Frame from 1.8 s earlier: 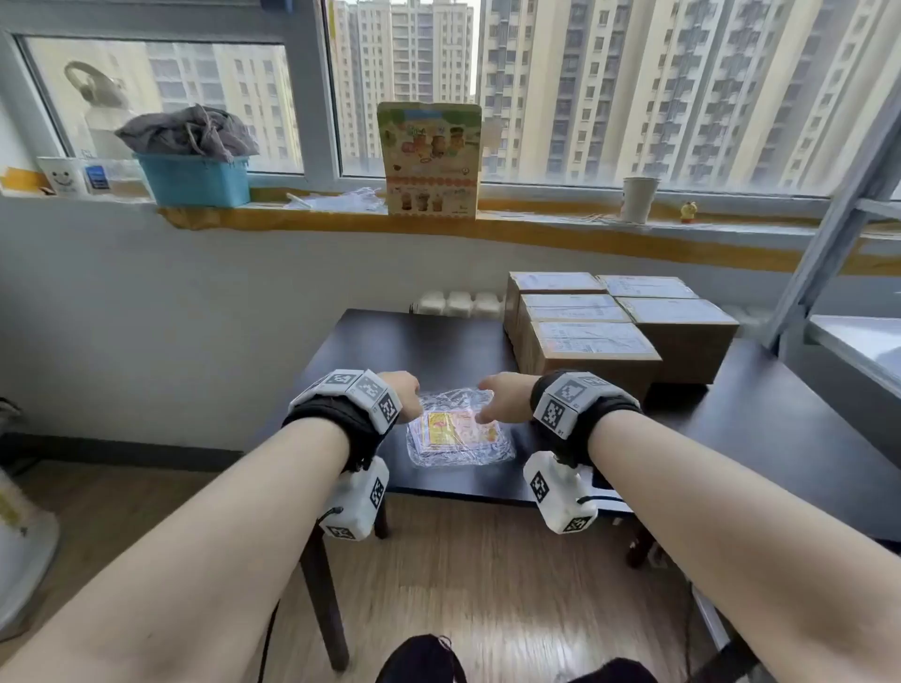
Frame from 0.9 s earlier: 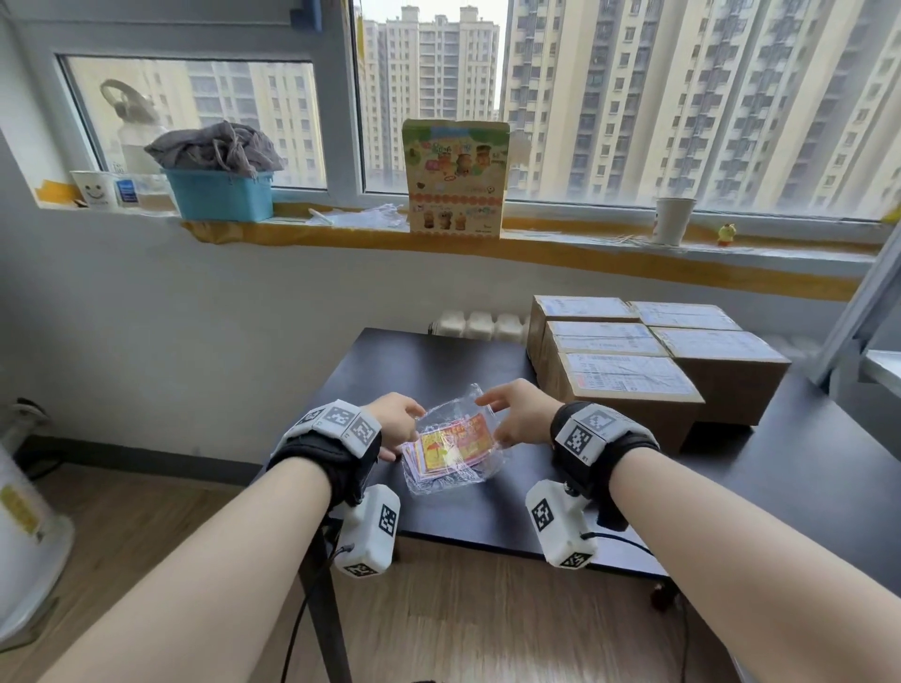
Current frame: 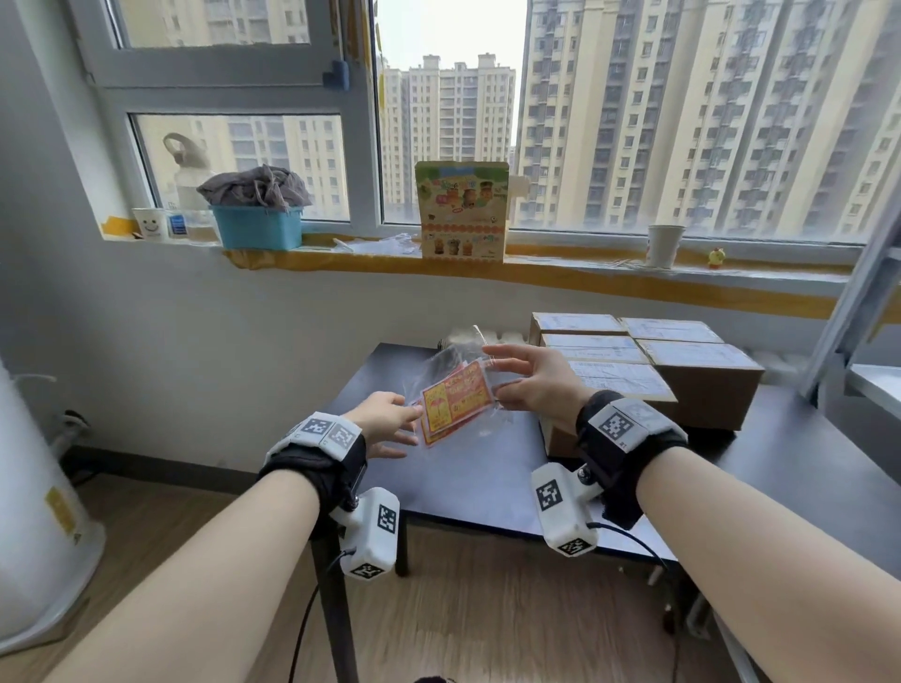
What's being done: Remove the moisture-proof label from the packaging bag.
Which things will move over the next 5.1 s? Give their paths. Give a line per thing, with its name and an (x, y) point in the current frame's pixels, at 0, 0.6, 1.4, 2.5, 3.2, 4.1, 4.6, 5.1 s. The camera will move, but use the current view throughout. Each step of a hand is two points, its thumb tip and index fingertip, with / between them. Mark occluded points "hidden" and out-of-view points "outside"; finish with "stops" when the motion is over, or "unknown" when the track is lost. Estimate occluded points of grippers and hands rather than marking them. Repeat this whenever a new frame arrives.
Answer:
clear plastic bag of labels: (455, 396) (436, 362) (410, 332) (395, 341) (396, 352) (382, 362) (374, 364) (385, 364)
left hand: (425, 407)/(415, 407) (402, 370)/(408, 359) (397, 341)/(405, 330) (380, 353)/(391, 346) (363, 361)/(355, 349) (346, 371)/(340, 358) (336, 371)/(328, 357) (349, 365)/(345, 352)
right hand: (501, 396)/(483, 355) (470, 364)/(485, 322) (420, 355)/(430, 345) (433, 373)/(433, 365) (478, 350)/(476, 352) (451, 341)/(455, 347) (449, 353)/(451, 350) (433, 355)/(407, 340)

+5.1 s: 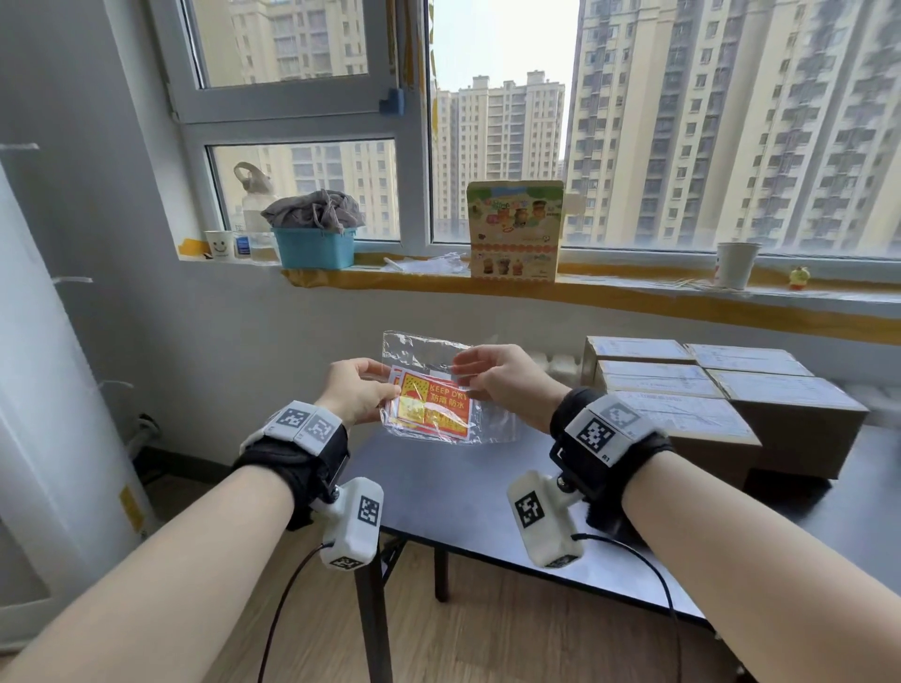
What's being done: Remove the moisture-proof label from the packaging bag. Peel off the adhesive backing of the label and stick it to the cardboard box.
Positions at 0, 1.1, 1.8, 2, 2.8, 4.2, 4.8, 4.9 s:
clear plastic bag of labels: (434, 391) (430, 390) (439, 395) (442, 394) (387, 429) (465, 488) stops
red and yellow keep-dry label: hidden (430, 402) (440, 408) (445, 413) (481, 412) (499, 425) stops
left hand: (397, 391)/(393, 377) (393, 387)/(390, 375) (404, 393)/(401, 383) (408, 396)/(406, 384) (353, 426)/(354, 414) (458, 416)/(458, 418) (477, 435)/(471, 432) (486, 427)/(481, 427)
right hand: (484, 384)/(457, 367) (523, 406)/(482, 383) (470, 406)/(486, 403) (469, 412)/(492, 409) (505, 400)/(505, 394) (529, 416)/(529, 413) (505, 443)/(504, 426) (504, 439)/(503, 424)

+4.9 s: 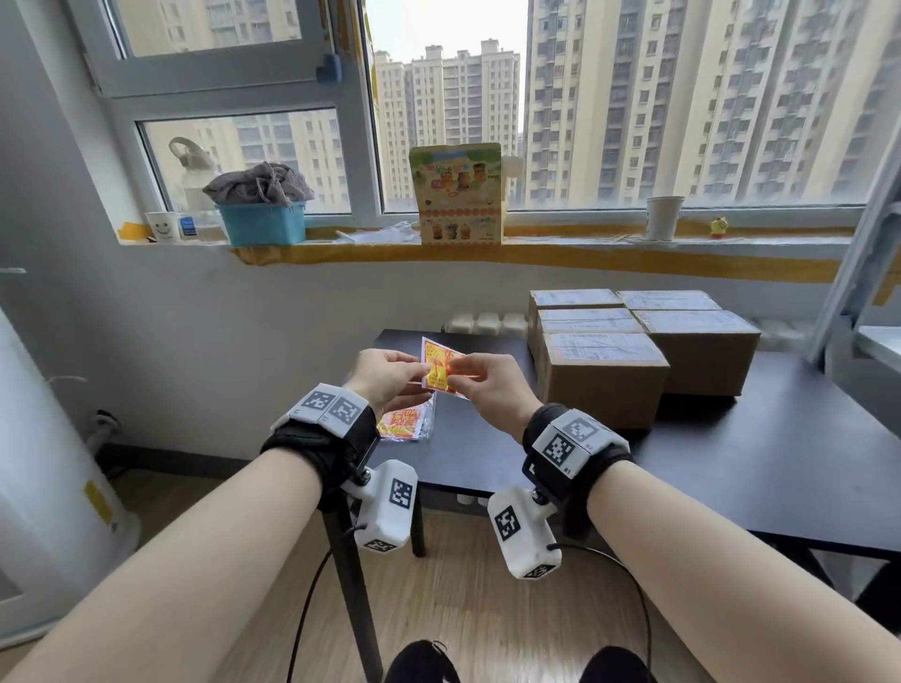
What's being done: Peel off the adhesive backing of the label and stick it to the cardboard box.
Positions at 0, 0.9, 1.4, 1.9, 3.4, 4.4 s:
red and yellow keep-dry label: (441, 368) (463, 364) (479, 365) (474, 334) (461, 326) (540, 360)
white label backing paper: hidden hidden (447, 366) (404, 351) hidden (396, 374)
left hand: (430, 369)/(424, 369) (471, 367)/(468, 367) (436, 367)/(433, 365) (378, 346)/(376, 343) (460, 313)/(458, 317) (509, 350)/(510, 350)
right hand: (446, 378)/(446, 367) (474, 365)/(470, 372) (498, 359)/(493, 364) (499, 324)/(494, 326) (474, 317)/(470, 322) (551, 372)/(567, 358)

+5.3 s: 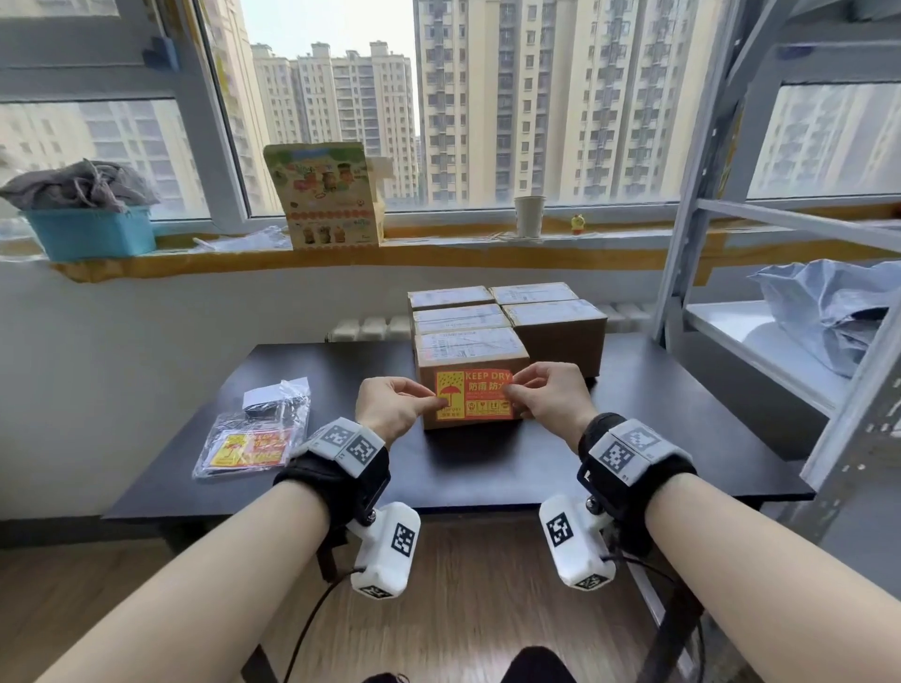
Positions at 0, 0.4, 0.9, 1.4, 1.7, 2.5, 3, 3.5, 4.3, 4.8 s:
red and yellow keep-dry label: (473, 394) (472, 398) (473, 395) (472, 391) (471, 388) (472, 391) (460, 388) (442, 380) (436, 388) (434, 388)
small cardboard box: (472, 376) (472, 376) (472, 376) (472, 376) (472, 376) (475, 373) (463, 390) (444, 399) (438, 422) (437, 420)
left hand: (453, 399)/(437, 400) (453, 398)/(437, 402) (455, 396)/(441, 399) (451, 388)/(440, 393) (449, 386)/(436, 393) (453, 392)/(422, 383) (441, 379)/(408, 385) (413, 382)/(393, 401) (424, 389)/(417, 361) (427, 402)/(418, 372)
right hand: (501, 390)/(509, 390) (497, 392)/(504, 391) (500, 386)/(503, 385) (497, 381)/(503, 381) (497, 379)/(502, 379) (494, 387)/(522, 366) (487, 382)/(512, 370) (471, 389)/(482, 376) (417, 454)/(446, 359) (425, 457)/(442, 361)

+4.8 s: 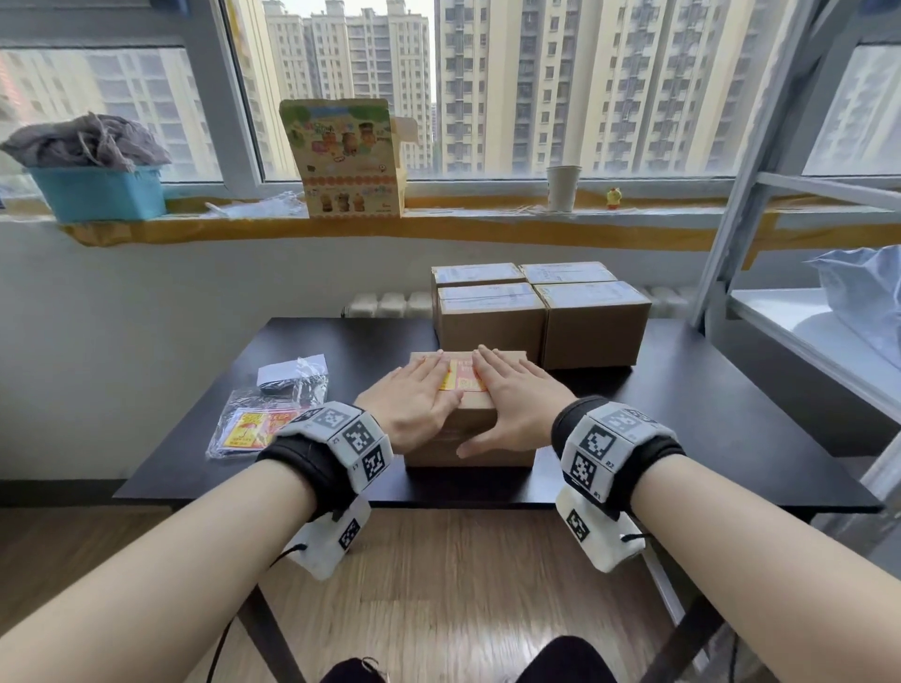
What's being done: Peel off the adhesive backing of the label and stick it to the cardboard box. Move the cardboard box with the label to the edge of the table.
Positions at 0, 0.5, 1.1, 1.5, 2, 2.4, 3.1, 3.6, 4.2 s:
red and yellow keep-dry label: (463, 375) (469, 373) (464, 376) (462, 379) (462, 382) (469, 383) (468, 384) (449, 364) (292, 289)
small cardboard box: (469, 411) (470, 410) (471, 414) (467, 417) (472, 415) (476, 415) (476, 417) (455, 387) (299, 293)
left hand: (457, 390)/(445, 356) (445, 378)/(423, 352) (443, 359)/(422, 363) (445, 347)/(420, 357) (431, 345)/(417, 359) (439, 347)/(418, 378) (427, 383)/(421, 398) (386, 369)/(392, 359) (225, 266)/(246, 277)
right hand: (453, 449)/(473, 345) (464, 430)/(492, 349) (470, 354)/(489, 357) (464, 346)/(492, 354) (478, 344)/(490, 362) (493, 345)/(499, 362) (492, 380)/(529, 351) (517, 356)/(508, 345) (369, 280)/(357, 264)

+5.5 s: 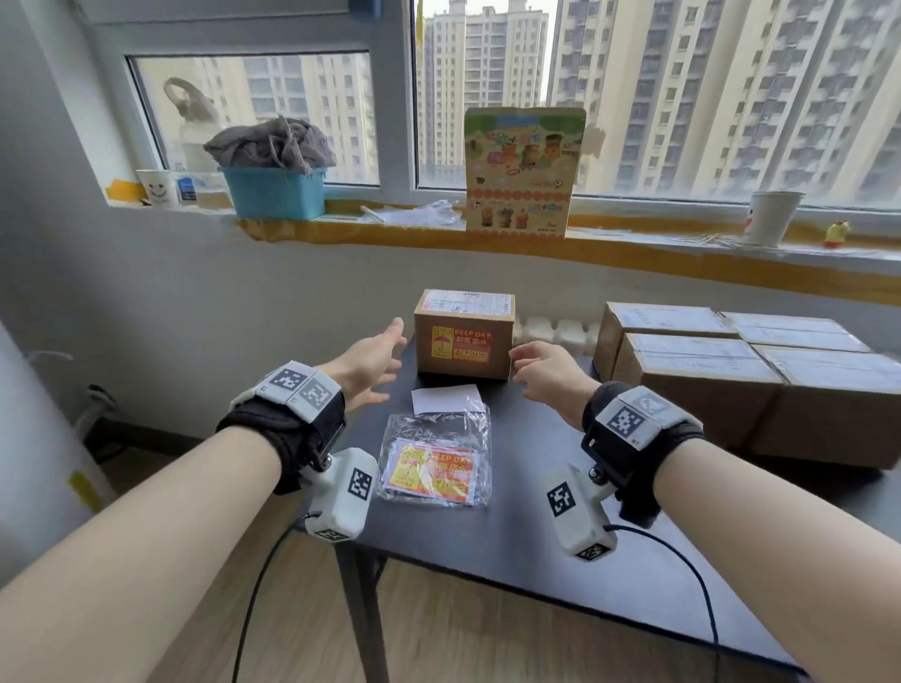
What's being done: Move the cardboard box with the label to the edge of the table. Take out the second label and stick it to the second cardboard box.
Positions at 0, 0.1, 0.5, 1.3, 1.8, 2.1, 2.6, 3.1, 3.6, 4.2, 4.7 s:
clear plastic bag of labels: (435, 459) (435, 459) (435, 470) (474, 464) (519, 479) (527, 468) (519, 455) (529, 455) (531, 456) (542, 464) (540, 465)
left hand: (399, 318)/(408, 340) (399, 341)/(408, 366) (392, 416)/(384, 429) (427, 472)/(422, 440) (469, 485)/(465, 441) (479, 473)/(477, 434) (469, 461)/(465, 422) (467, 459)/(468, 427) (466, 459)/(466, 429) (481, 465)/(479, 434) (478, 466)/(476, 435)
right hand: (519, 379)/(508, 359) (513, 405)/(508, 381) (500, 464)/(495, 442) (534, 464)/(525, 428) (604, 473)/(593, 428) (613, 457)/(588, 404) (628, 467)/(601, 425) (623, 468)/(592, 428) (616, 470)/(581, 450) (568, 468)/(591, 453) (561, 475)/(581, 472)

